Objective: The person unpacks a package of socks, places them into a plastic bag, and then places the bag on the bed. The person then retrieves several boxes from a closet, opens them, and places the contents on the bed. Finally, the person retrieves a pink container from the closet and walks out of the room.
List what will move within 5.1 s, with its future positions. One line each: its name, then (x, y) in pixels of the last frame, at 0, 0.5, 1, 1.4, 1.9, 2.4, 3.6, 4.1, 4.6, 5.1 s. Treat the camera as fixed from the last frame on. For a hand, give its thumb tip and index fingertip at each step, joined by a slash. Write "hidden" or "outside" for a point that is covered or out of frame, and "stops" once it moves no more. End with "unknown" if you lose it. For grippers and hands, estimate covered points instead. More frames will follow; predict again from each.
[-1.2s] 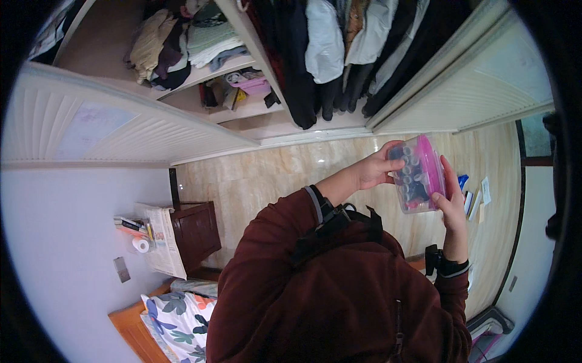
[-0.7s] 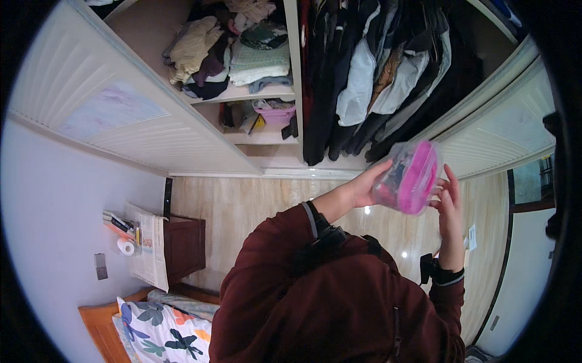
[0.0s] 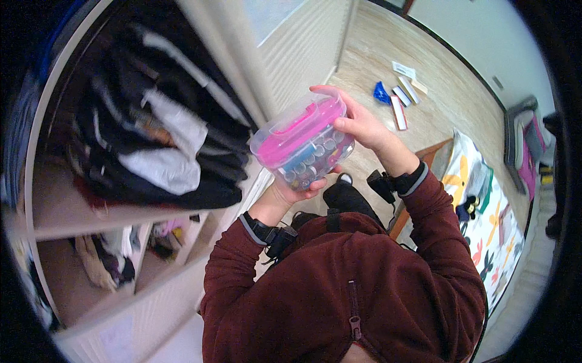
clear plastic box with pink top: (303, 141) (423, 72) (433, 27) (443, 19) outside outside outside outside outside outside
left hand: (294, 139)/(334, 146) (388, 46)/(408, 68) (422, 17)/(421, 23) (437, 8)/(435, 10) outside outside outside outside outside outside
right hand: (336, 124)/(315, 90) (437, 68)/(435, 57) (452, 32)/(447, 30) (457, 24)/(453, 28) outside outside outside outside outside outside

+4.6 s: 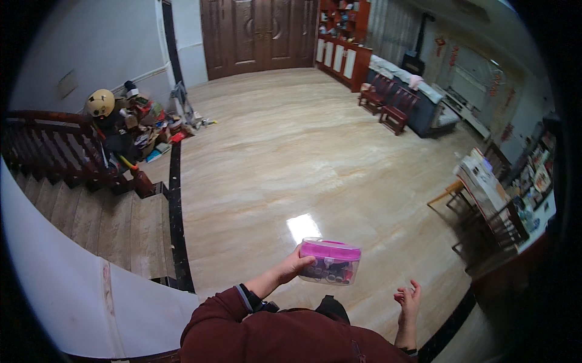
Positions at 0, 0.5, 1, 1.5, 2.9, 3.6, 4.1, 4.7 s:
clear plastic box with pink top: (329, 261) (259, 165) (210, 113) (174, 100) (78, 129) (54, 150) (41, 167) (30, 176)
left hand: (312, 259)/(315, 245) (245, 168)/(243, 169) (201, 113)/(199, 117) (167, 101)/(167, 106) (76, 129)/(77, 132) (52, 150)/(53, 153) (40, 166)/(41, 169) (29, 175)/(29, 178)
right hand: (404, 290)/(410, 282) (342, 148)/(340, 145) (260, 117)/(258, 118) (215, 89)/(214, 90) (108, 114)/(107, 115) (72, 135)/(71, 136) (57, 149)/(57, 150) (44, 161)/(44, 162)

